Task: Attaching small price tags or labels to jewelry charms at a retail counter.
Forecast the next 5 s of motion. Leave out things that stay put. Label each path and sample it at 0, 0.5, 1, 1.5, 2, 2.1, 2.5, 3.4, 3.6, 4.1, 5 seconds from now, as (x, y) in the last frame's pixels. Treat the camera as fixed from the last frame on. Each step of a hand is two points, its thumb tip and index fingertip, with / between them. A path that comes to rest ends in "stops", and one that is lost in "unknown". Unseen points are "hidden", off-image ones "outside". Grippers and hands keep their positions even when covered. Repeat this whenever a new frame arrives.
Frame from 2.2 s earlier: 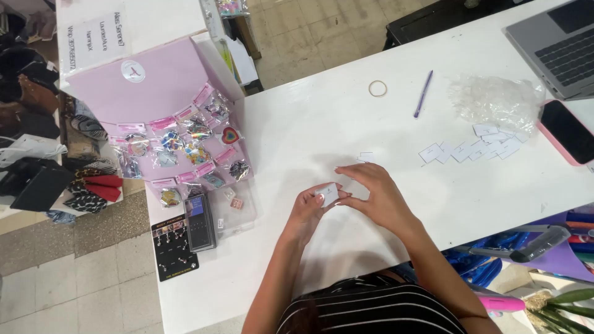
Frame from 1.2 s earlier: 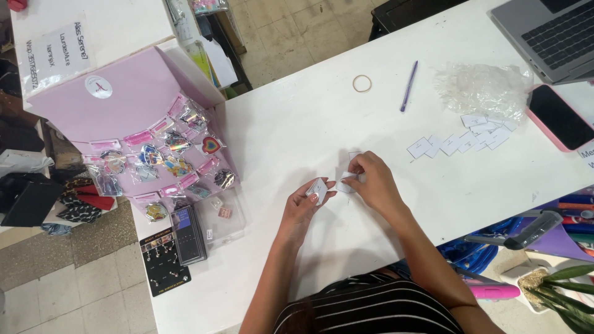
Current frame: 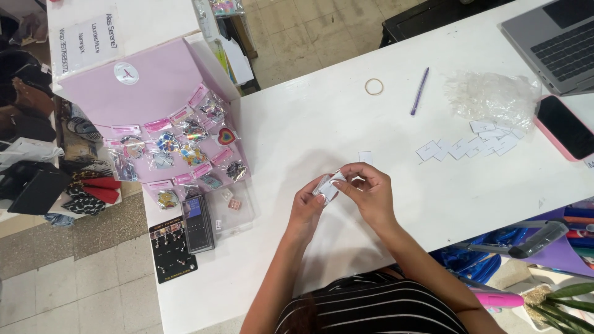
stack of small white cards: (324, 188) (324, 190) (327, 196) (319, 195) (323, 199) (324, 200) (327, 202) (327, 204) (328, 205) (330, 191) (331, 190)
left hand: (324, 193)/(330, 174) (318, 192)/(333, 176) (315, 189)/(339, 181) (307, 190)/(331, 186) (311, 188)/(337, 185) (315, 190)/(339, 187) (318, 194)/(341, 188) (319, 196)/(340, 189) (319, 199)/(342, 188) (324, 187)/(342, 181) (324, 187)/(342, 180)
right hand: (333, 183)/(339, 173) (328, 193)/(326, 170) (328, 204)/(324, 188) (327, 202)/(316, 188) (324, 208)/(316, 187) (325, 208)/(317, 187) (326, 211)/(317, 193) (329, 210)/(318, 191) (330, 210)/(318, 194) (348, 196)/(343, 174) (369, 178)/(372, 159)

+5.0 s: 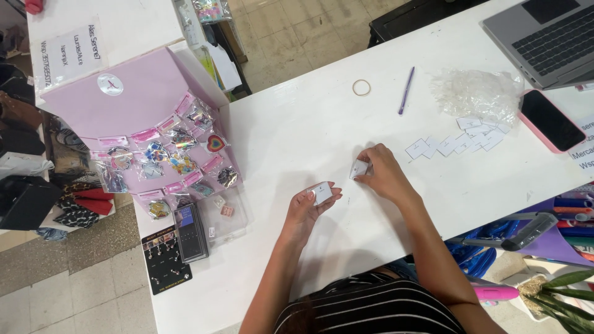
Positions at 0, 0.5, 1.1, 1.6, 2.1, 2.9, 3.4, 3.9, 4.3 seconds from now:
stack of small white cards: (321, 192) (318, 190) (316, 193) (315, 196) (316, 199) (317, 203) (321, 209) (328, 215) (328, 214)
small white card: (359, 169) (341, 182) (321, 190) hidden hidden hidden hidden hidden hidden
left hand: (314, 189)/(332, 181) (313, 189)/(325, 175) (309, 194)/(322, 179) (307, 191)/(327, 181) (303, 192)/(332, 187) (307, 197)/(333, 191) (318, 208)/(332, 192) (329, 213)/(333, 195) (329, 215)/(337, 193)
right hand: (359, 179)/(361, 160) (341, 178)/(338, 178) (324, 190)/(326, 188) (322, 200)/(313, 184) (320, 206)/(316, 188) (323, 209)/(315, 192) (317, 215)/(310, 199) stops

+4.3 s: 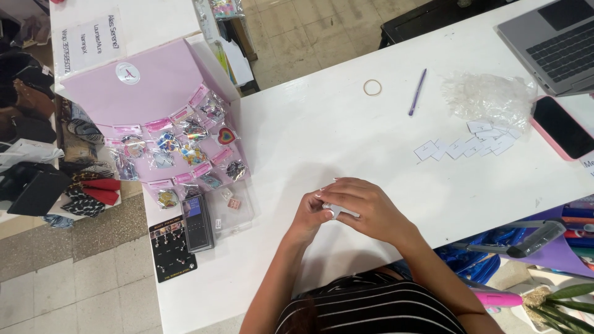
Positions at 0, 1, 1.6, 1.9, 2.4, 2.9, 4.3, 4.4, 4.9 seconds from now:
stack of small white cards: (336, 210) (378, 189) (411, 156) (415, 154) (417, 153) (415, 161) (399, 154) (397, 154) (402, 148)
small white card: (439, 149) (439, 149) (439, 149) (439, 150) (440, 150) (452, 150) (401, 149) (397, 152) hidden
left hand: (337, 211)/(346, 190) (366, 184)/(391, 181) (399, 150)/(420, 150) (407, 148)/(421, 153) (413, 149)/(423, 152) (410, 156)/(420, 155) (388, 148)/(406, 143) stops
right hand: (329, 213)/(321, 198) (395, 196)/(393, 165) (452, 146)/(453, 121) (441, 151)/(439, 129) (441, 151)/(440, 141) (451, 153)/(450, 143) (417, 146)/(419, 135) (412, 149)/(414, 138) (414, 146)/(414, 125)

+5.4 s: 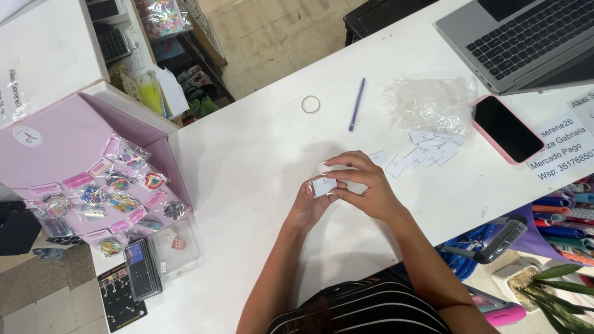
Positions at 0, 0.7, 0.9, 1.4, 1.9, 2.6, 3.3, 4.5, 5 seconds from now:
stack of small white cards: (324, 186) (326, 190) (328, 191) (331, 194) (332, 187) (362, 155) (354, 159) (365, 155) (337, 175)
loose bunch of small white cards: (431, 150) (431, 150) (431, 150) (431, 150) (431, 150) (431, 150) (438, 151) (408, 143) (366, 165)
left hand: (307, 183)/(337, 177) (308, 185)/(341, 179) (311, 188)/(344, 181) (320, 190)/(349, 181) (316, 184)/(347, 179) (348, 150)/(373, 149) (341, 153)/(365, 150) (358, 153)/(373, 153) (335, 175)/(343, 165)
right hand: (331, 191)/(325, 176) (329, 200)/(323, 179) (330, 197)/(323, 180) (328, 198)/(323, 182) (365, 183)/(360, 151) (386, 167)/(386, 158) (397, 164)/(417, 138) (393, 158)/(420, 115) (363, 175)/(363, 149)

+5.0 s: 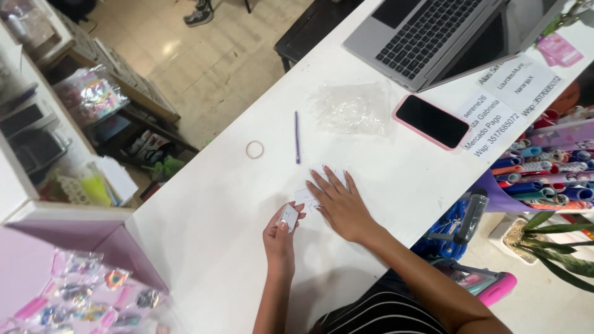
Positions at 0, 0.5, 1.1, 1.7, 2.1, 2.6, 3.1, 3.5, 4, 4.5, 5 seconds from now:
stack of small white cards: (289, 218) (241, 261) (223, 258) (225, 255) (228, 256) (227, 263) (233, 265) (238, 264) (235, 274) (239, 277) (241, 279)
loose bunch of small white cards: (316, 196) (258, 275) (236, 296) outside stops
left hand: (285, 221)/(294, 204) (232, 265)/(250, 241) (202, 268)/(233, 238) (209, 264)/(233, 236) (213, 266)/(236, 236) (219, 278)/(233, 237) (240, 279)/(240, 242) (244, 275)/(246, 241) (229, 273)/(250, 247) (237, 271)/(256, 247) (234, 275)/(255, 249)
right hand: (316, 207)/(307, 183) (273, 275)/(256, 257) (263, 270)/(255, 263) (254, 262)/(256, 263) (259, 261)/(250, 244) (247, 266)/(245, 252) (253, 256)/(262, 252) (246, 266)/(255, 262) (240, 286)/(227, 287) (238, 289)/(232, 290) (242, 284)/(230, 279)

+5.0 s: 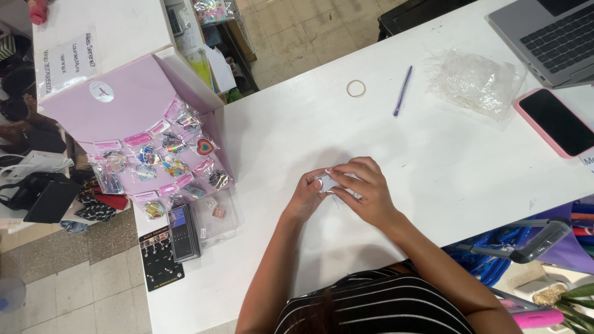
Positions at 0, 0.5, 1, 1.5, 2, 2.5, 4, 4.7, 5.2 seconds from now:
stack of small white cards: (329, 184) (328, 188) (331, 192) (331, 193) (334, 197) (335, 196) (321, 170) (321, 171) (315, 166)
left hand: (322, 178)/(341, 169) (321, 182)/(343, 174) (324, 188)/(347, 183) (325, 193)/(348, 185) (330, 195)/(349, 189) (334, 194)/(349, 190) (306, 172)/(331, 160) (307, 172)/(331, 159) (303, 167)/(323, 153)
right hand: (332, 186)/(328, 174) (329, 193)/(322, 178) (332, 198)/(325, 181) (333, 199)/(325, 180) (333, 201)/(323, 186) (334, 203)/(325, 185) (354, 193)/(341, 177) (355, 190)/(343, 176) (360, 174)/(355, 161)

